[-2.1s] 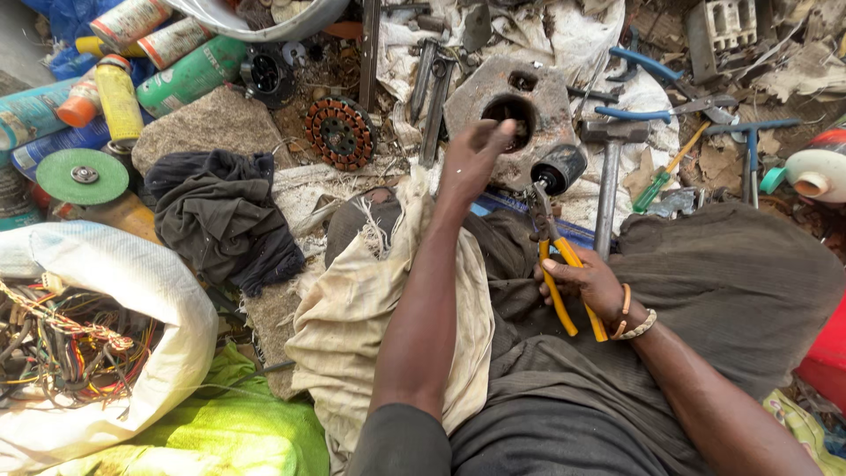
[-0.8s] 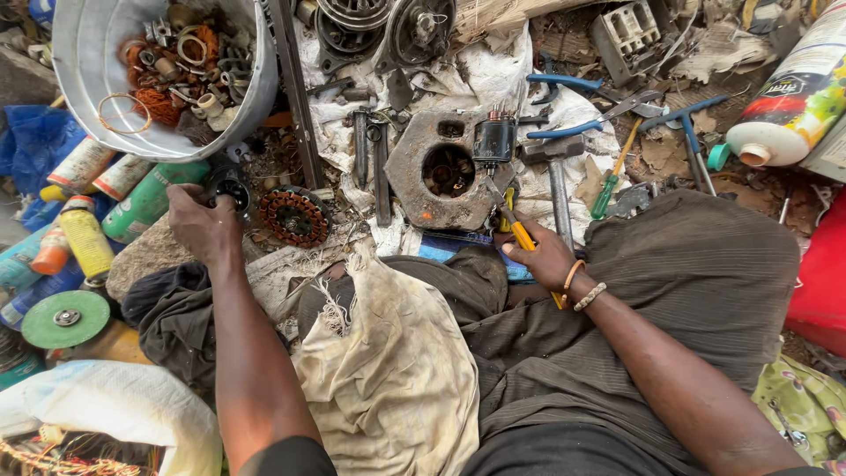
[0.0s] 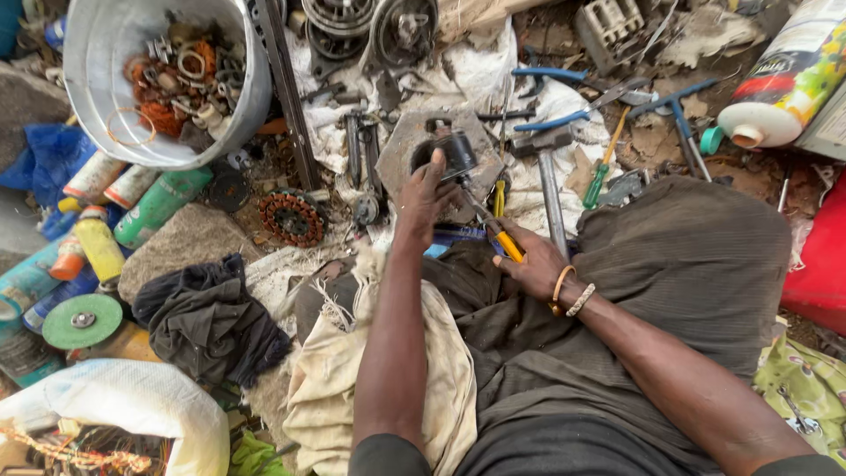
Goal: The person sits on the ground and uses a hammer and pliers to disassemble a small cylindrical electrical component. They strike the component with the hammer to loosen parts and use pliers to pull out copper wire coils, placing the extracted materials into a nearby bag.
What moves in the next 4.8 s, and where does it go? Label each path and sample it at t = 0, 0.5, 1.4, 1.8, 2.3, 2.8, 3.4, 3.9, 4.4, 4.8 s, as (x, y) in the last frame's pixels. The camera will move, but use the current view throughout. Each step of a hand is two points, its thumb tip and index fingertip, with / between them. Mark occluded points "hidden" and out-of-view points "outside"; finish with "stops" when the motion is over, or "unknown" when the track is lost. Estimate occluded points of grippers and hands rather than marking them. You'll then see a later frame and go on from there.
yellow-handled pliers: (500, 234) (582, 149) (600, 113) stops
metal-handled hammer: (549, 182) (549, 182) (550, 200) (569, 240) (534, 259) (484, 232) (552, 237) (547, 246) (530, 232) (547, 246)
black cylindrical motor housing: (455, 153) (398, 165) (413, 174) (422, 172) (420, 171) (416, 170) (437, 162) (442, 165) (191, 466) hidden
left hand: (444, 153)/(447, 160) (375, 153)/(392, 145) (391, 155)/(421, 149) (393, 150)/(434, 148) (385, 158)/(429, 152) (384, 158)/(426, 151) (474, 169)/(438, 148) (473, 176)/(433, 152) (248, 430)/(161, 465) outside
right hand: (492, 259)/(498, 208) (613, 158)/(611, 111) (538, 226)/(547, 210) (521, 268)/(531, 259) (492, 266)/(495, 262) (473, 263)/(485, 247) (537, 230)/(539, 241) (529, 243)/(534, 245) (517, 213)/(519, 200) (539, 223)/(540, 212)

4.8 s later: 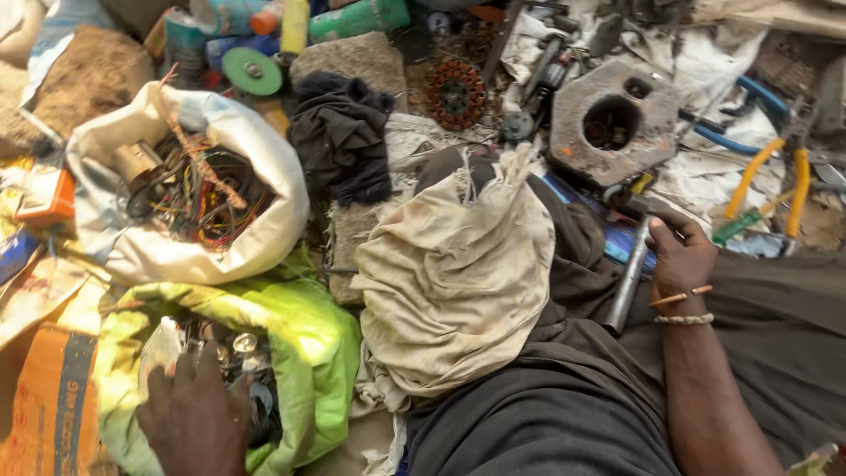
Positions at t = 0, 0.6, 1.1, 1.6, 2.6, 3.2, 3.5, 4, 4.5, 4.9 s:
metal-handled hammer: (638, 254) (623, 269) stops
copper-wound motor armature: (550, 75) (550, 75) (548, 69) (553, 84) (702, 218) (721, 236) (743, 224) (716, 226) (716, 227) (722, 223)
left hand: (252, 376)/(209, 332) (535, 91)/(532, 85) (545, 93)/(530, 86) (538, 98)/(539, 72) (698, 209)/(711, 183) (710, 229)/(704, 198) (699, 275)/(709, 206) (707, 246)/(705, 209) (696, 244)/(698, 217) (693, 225)/(688, 220)
right hand: (655, 221)/(660, 213) (695, 249)/(694, 242) (661, 239)/(657, 238) (658, 233)/(652, 234) (715, 259)/(705, 244) (715, 248)/(714, 231) (736, 243)/(741, 228) (704, 246)/(710, 227) (713, 242)/(710, 227) (718, 241)/(712, 230)

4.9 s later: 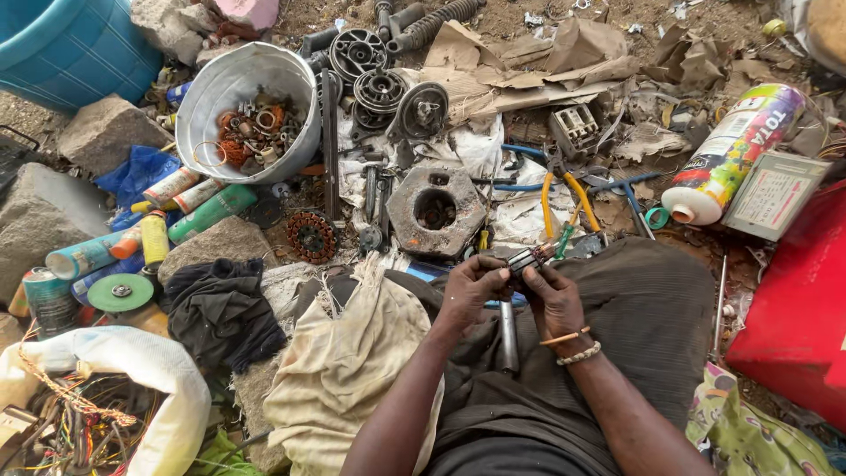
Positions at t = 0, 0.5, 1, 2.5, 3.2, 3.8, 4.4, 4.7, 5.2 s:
metal-handled hammer: (506, 320) (506, 320) (506, 320) (468, 208) (518, 158) (533, 133) (537, 129) (483, 180) (477, 187)
copper-wound motor armature: (525, 262) (520, 272) (469, 249) (456, 216) (456, 214) (459, 217) (460, 216) (462, 223) (464, 225)
left hand: (504, 273)/(503, 270) (507, 292)/(492, 256) (477, 264)/(464, 251) (460, 228)/(448, 218) (463, 228)/(447, 221) (465, 233)/(451, 222) (466, 230)/(452, 219) stops
right hand: (530, 276)/(524, 269) (525, 283)/(523, 272) (516, 289)/(515, 275) (485, 231)/(493, 197) (523, 200)/(534, 197) (526, 194)/(536, 187) (529, 178)/(543, 173) (499, 224)/(514, 218) (499, 226)/(513, 223)

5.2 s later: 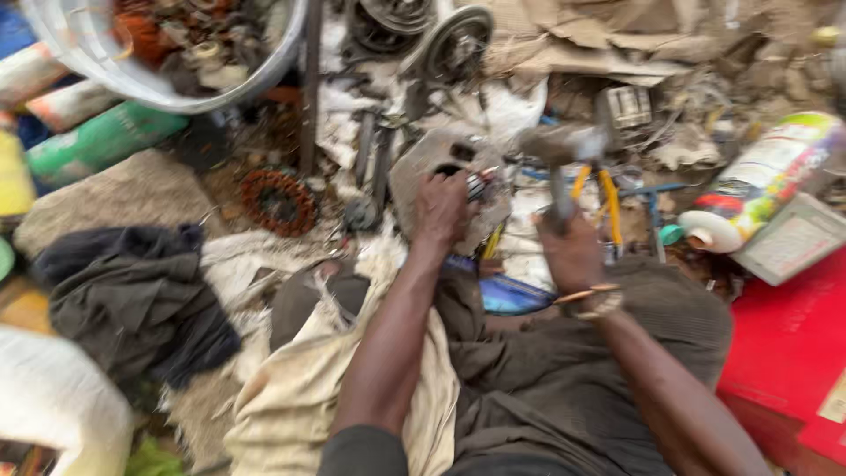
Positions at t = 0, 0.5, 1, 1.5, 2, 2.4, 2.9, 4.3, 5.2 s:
metal-handled hammer: (559, 182) (548, 185) (510, 190) (542, 273) (564, 319) stops
copper-wound motor armature: (475, 185) (463, 174) (464, 175) (474, 171) (522, 214) (528, 221) (520, 218) (512, 198) (496, 206)
left hand: (474, 192)/(461, 168) (466, 190)/(456, 174) (466, 198)/(454, 183) (484, 186)/(456, 154) (532, 240)/(528, 198) (532, 223)/(526, 190) (522, 209)/(525, 192) (502, 191)/(509, 179) (489, 178)/(502, 186)
right hand: (534, 209)/(550, 207) (524, 217)/(543, 215) (514, 225)/(523, 226) (516, 276)/(527, 282) (508, 252)/(542, 206) (510, 238)/(542, 212) (500, 236)/(524, 208) (508, 205)/(521, 194) (513, 204)/(517, 188)

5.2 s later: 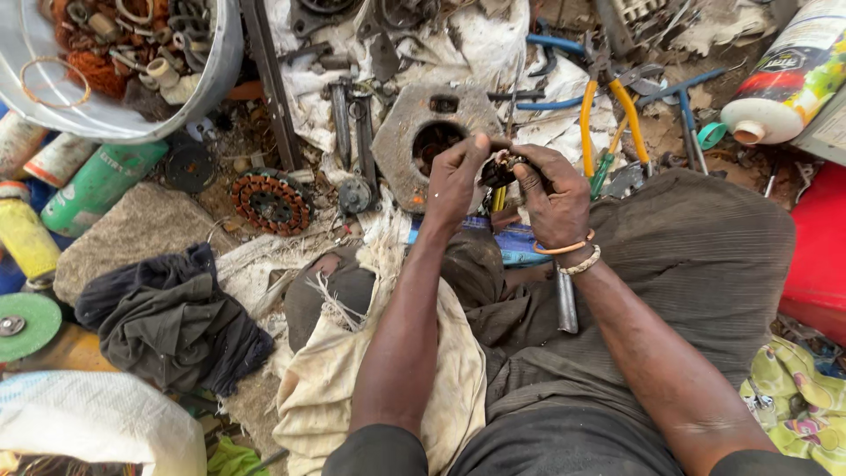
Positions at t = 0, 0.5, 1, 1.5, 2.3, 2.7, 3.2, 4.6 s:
yellow-handled pliers: (605, 100) (605, 100) (605, 100) (605, 100) (605, 100) (605, 100) (598, 96) (529, 295)
metal-handled hammer: (564, 288) (564, 288) (564, 288) (574, 251) (534, 253) stops
copper-wound motor armature: (498, 168) (508, 155) (480, 153) (478, 152) (483, 156) (483, 153) (478, 147) (486, 162)
left hand: (486, 139)/(505, 143) (509, 178)/(498, 139) (480, 169)/(467, 136) (481, 170)/(463, 149) (485, 176)/(466, 157) (484, 176)/(467, 159) (494, 162)/(468, 140) (488, 167)/(483, 136)
right hand: (514, 163)/(516, 145) (548, 153)/(555, 127) (546, 196)/(546, 189) (540, 233)/(567, 195) (511, 164)/(527, 146) (491, 144)/(499, 130) (573, 147)/(589, 137) (574, 321)/(516, 282)

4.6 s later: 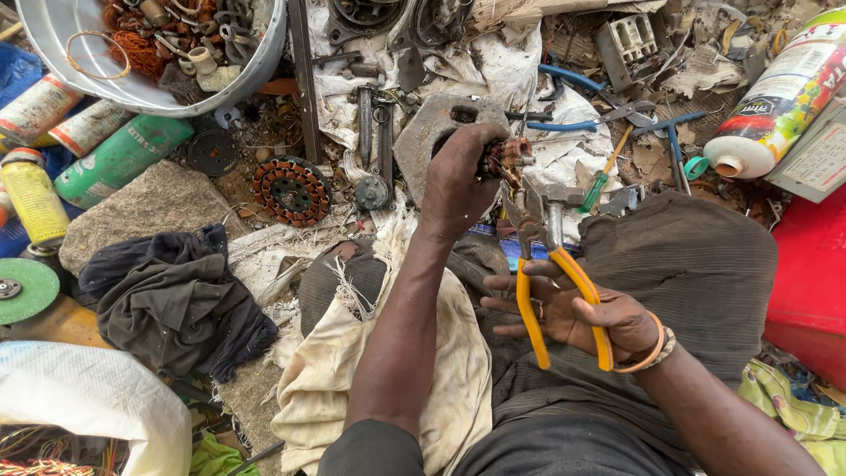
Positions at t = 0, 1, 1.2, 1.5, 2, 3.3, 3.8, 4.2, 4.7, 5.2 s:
yellow-handled pliers: (546, 271) (559, 250) (563, 256) (569, 253) (589, 236) (566, 251) (563, 255) (532, 265) (625, 249) (621, 230)
copper-wound motor armature: (501, 157) (516, 155) (520, 161) (521, 159) (525, 165) (521, 197) (528, 191) (513, 168) (553, 209) (494, 164)
left hand: (501, 164)/(501, 131) (498, 158)/(506, 131) (502, 155)/(509, 137) (510, 159)/(513, 138) (502, 163)/(506, 149) (540, 229)/(529, 189) (517, 209)/(517, 175) (517, 179)/(506, 154) (521, 207)/(530, 198) (522, 181)/(508, 162)
right hand: (583, 303)/(527, 267) (568, 269)/(542, 274) (591, 277)/(547, 275) (592, 277)/(555, 255) (588, 266)/(580, 250) (590, 267)/(559, 273) (571, 277)/(553, 286) (552, 287)/(508, 297) (633, 280)/(634, 252) (614, 238)/(638, 199)

